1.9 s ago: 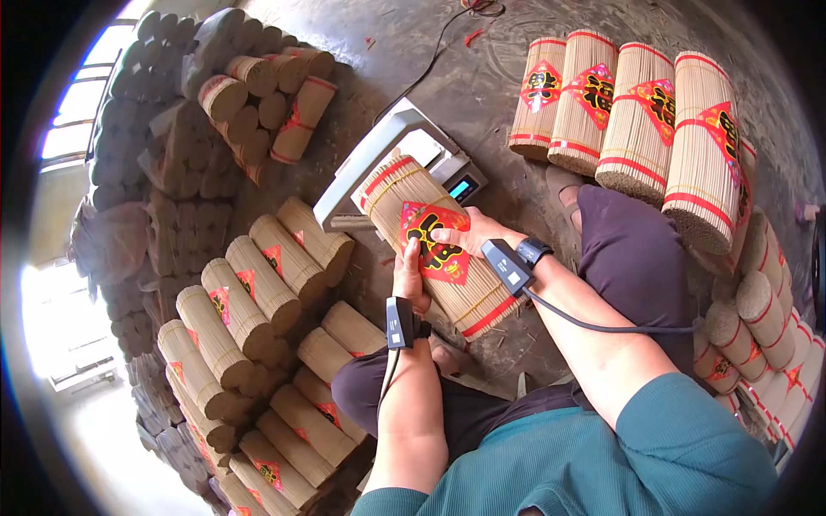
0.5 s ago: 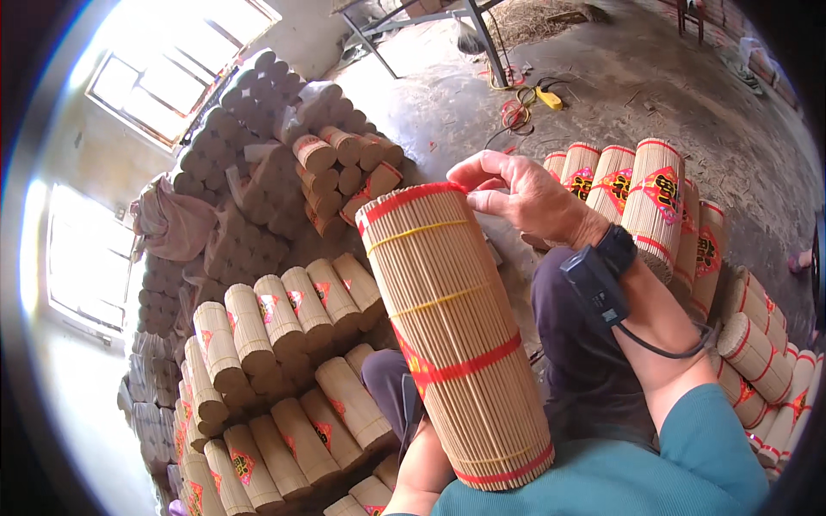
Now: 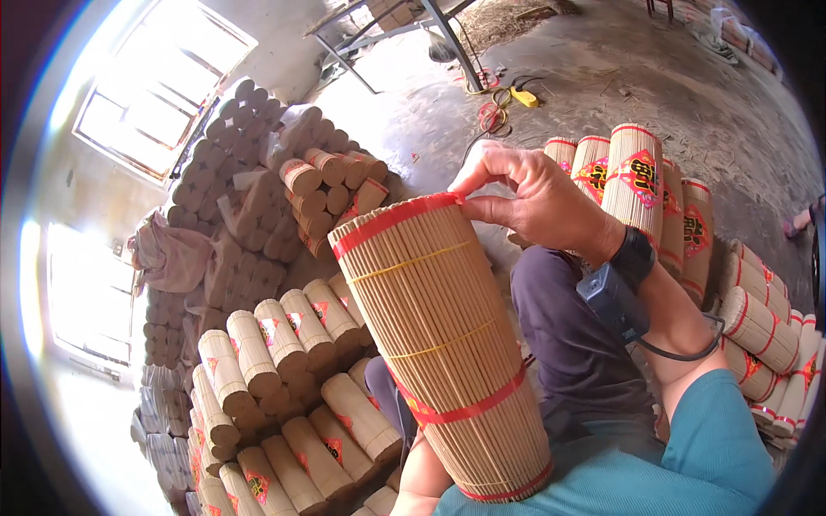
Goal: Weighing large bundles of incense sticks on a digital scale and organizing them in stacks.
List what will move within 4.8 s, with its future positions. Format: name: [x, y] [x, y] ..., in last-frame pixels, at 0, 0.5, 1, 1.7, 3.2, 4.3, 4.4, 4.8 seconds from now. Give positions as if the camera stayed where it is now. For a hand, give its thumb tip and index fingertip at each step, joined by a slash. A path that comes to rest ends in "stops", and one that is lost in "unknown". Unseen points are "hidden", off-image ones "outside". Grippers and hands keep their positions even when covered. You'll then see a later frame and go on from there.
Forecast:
incense bundle with red bands and red label: [448, 346] [444, 343] [442, 342] [439, 340] [429, 349] [431, 353] stops
left hand: [412, 330]/[463, 290] [412, 342]/[465, 299] [416, 344]/[469, 302] [417, 346]/[471, 307] [441, 348]/[473, 303] [323, 261]/[381, 205] [288, 224]/[349, 165] [339, 277]/[383, 225]
right hand: [462, 211]/[459, 198] [465, 203]/[450, 167] [462, 212]/[451, 172] [490, 217]/[462, 164] [441, 200]/[437, 172] [451, 188]/[404, 174] [454, 187]/[407, 179] [425, 197]/[368, 187]

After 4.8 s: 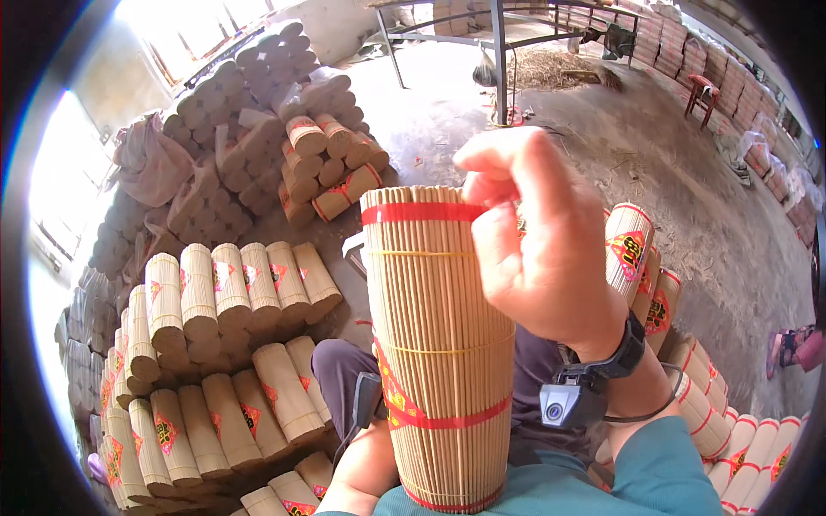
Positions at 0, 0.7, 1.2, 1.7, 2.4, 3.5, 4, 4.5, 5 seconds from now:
incense bundle with red bands and red label: [441, 346] [425, 322] [504, 261] [602, 297] [688, 385] [627, 488] [612, 491] hidden hidden
left hand: [351, 240]/[408, 206] [367, 297]/[407, 271] [486, 246]/[478, 223] [590, 251]/[590, 215] [586, 306]/[575, 276] [557, 286]/[553, 272] [512, 265]/[516, 246] [349, 264]/[359, 256] [224, 415]/[229, 412]
right hand: [509, 194]/[475, 162] [500, 222]/[500, 164] [549, 272]/[533, 226] [645, 279]/[611, 256] [711, 409]/[704, 382] [644, 504]/[628, 497] [587, 494]/[592, 488] [590, 475]/[584, 471] [589, 324]/[584, 319]

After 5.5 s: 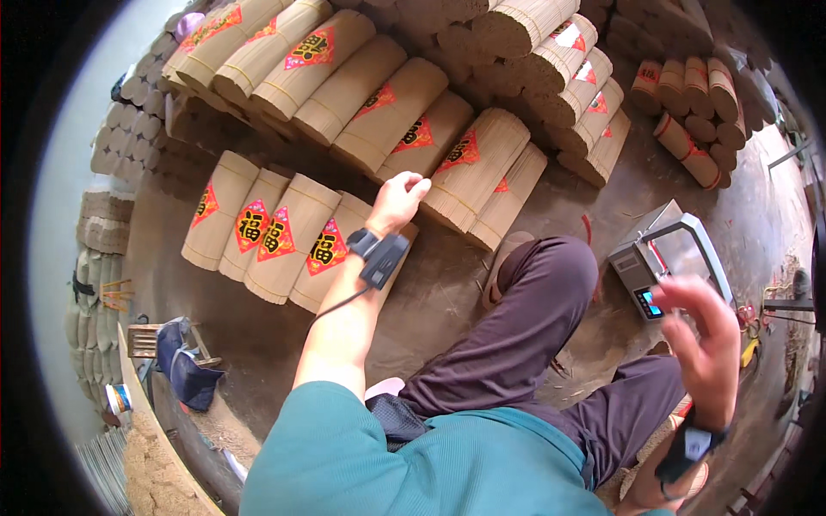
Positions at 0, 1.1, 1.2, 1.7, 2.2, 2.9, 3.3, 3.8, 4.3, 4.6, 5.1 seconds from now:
incense bundle with yellow ties and red label: [475, 168] [490, 180] [494, 183] [554, 99] [682, 217] [642, 297] [637, 302] [644, 321] [634, 323] [636, 326] [621, 322]
left hand: [424, 183]/[419, 181] [482, 159]/[472, 161] [483, 167]/[476, 165] [552, 104]/[507, 72] [665, 158]/[697, 210] [606, 230]/[666, 257] [615, 245]/[653, 264] [635, 263]/[665, 278] [625, 263]/[652, 298] [631, 267]/[643, 301] [634, 279]/[628, 279]
right hand: [665, 321]/[664, 283] [520, 177]/[512, 196] [516, 178]/[509, 197] [578, 112]/[557, 109] [738, 228]/[691, 208] [645, 313]/[706, 234] unknown

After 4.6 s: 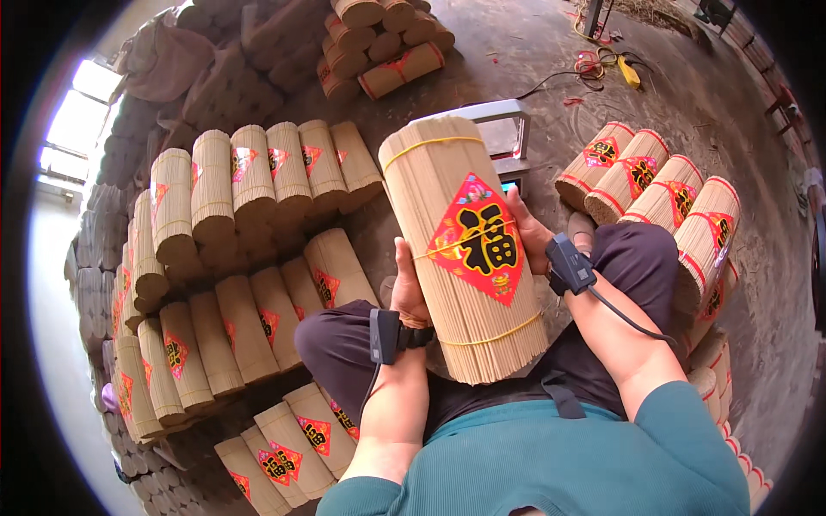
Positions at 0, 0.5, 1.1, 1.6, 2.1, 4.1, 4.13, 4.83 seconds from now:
incense bundle with yellow ties and red label: [463, 250] [459, 258] [464, 251] [478, 236] [477, 212] [485, 213] stops
left hand: [393, 240]/[451, 226] [416, 234]/[432, 226] [441, 227]/[449, 221] [459, 211]/[464, 212] [454, 186]/[462, 193] [475, 217]/[482, 215] [475, 217]/[482, 215] [474, 217]/[475, 216]
right hand: [514, 186]/[462, 219] [499, 208]/[458, 231] [489, 221]/[474, 217] [498, 205]/[488, 207] [490, 178]/[478, 187] [492, 220]/[505, 205] [492, 221]/[505, 205] [493, 218]/[512, 205]

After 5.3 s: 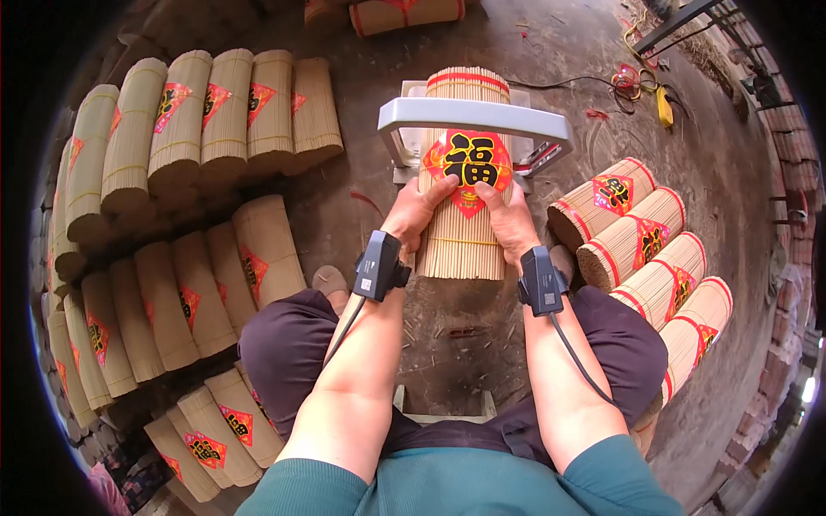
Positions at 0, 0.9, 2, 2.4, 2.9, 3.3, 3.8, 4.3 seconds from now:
incense bundle with yellow ties and red label: [465, 173] [465, 169] [461, 167] [458, 165] [459, 168] [458, 188] [449, 291] [530, 382]
left hand: [456, 177]/[457, 177] [456, 169]/[462, 165] [449, 202]/[449, 194] [438, 196]/[439, 184] [437, 199]/[437, 184] [419, 207]/[436, 208] [409, 342]/[429, 315] [357, 468]/[427, 364]
right hand: [480, 182]/[493, 174] [475, 178]/[495, 171] [464, 213]/[488, 187] [469, 208]/[482, 181] [468, 214]/[480, 186] [462, 231]/[461, 199] [444, 354]/[492, 308] [639, 368]/[568, 326]

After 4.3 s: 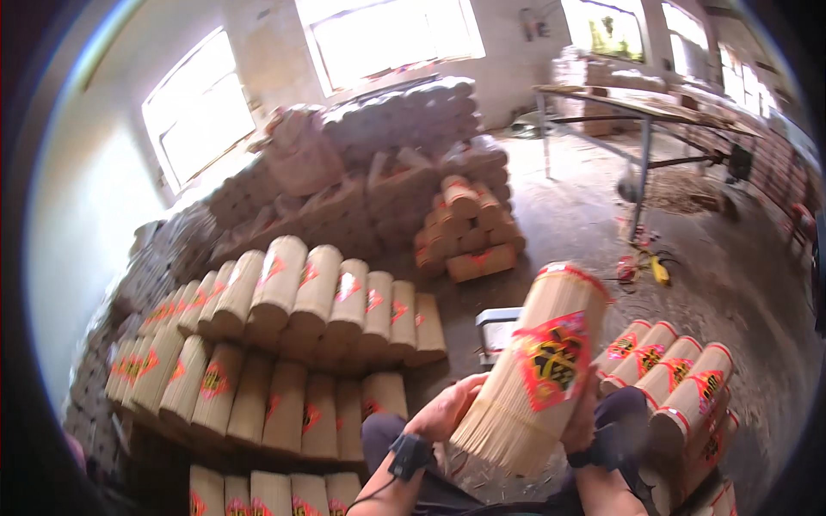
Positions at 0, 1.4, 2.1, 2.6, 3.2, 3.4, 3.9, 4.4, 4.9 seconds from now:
incense bundle with yellow ties and red label: [536, 368] [500, 404] [512, 388] stops
left hand: [470, 386]/[498, 377] [475, 373]/[491, 382] [492, 361]/[507, 374] [497, 360]/[510, 373] stops
right hand: [593, 364]/[550, 355] [521, 382]/[510, 377] [526, 367]/[523, 369] stops

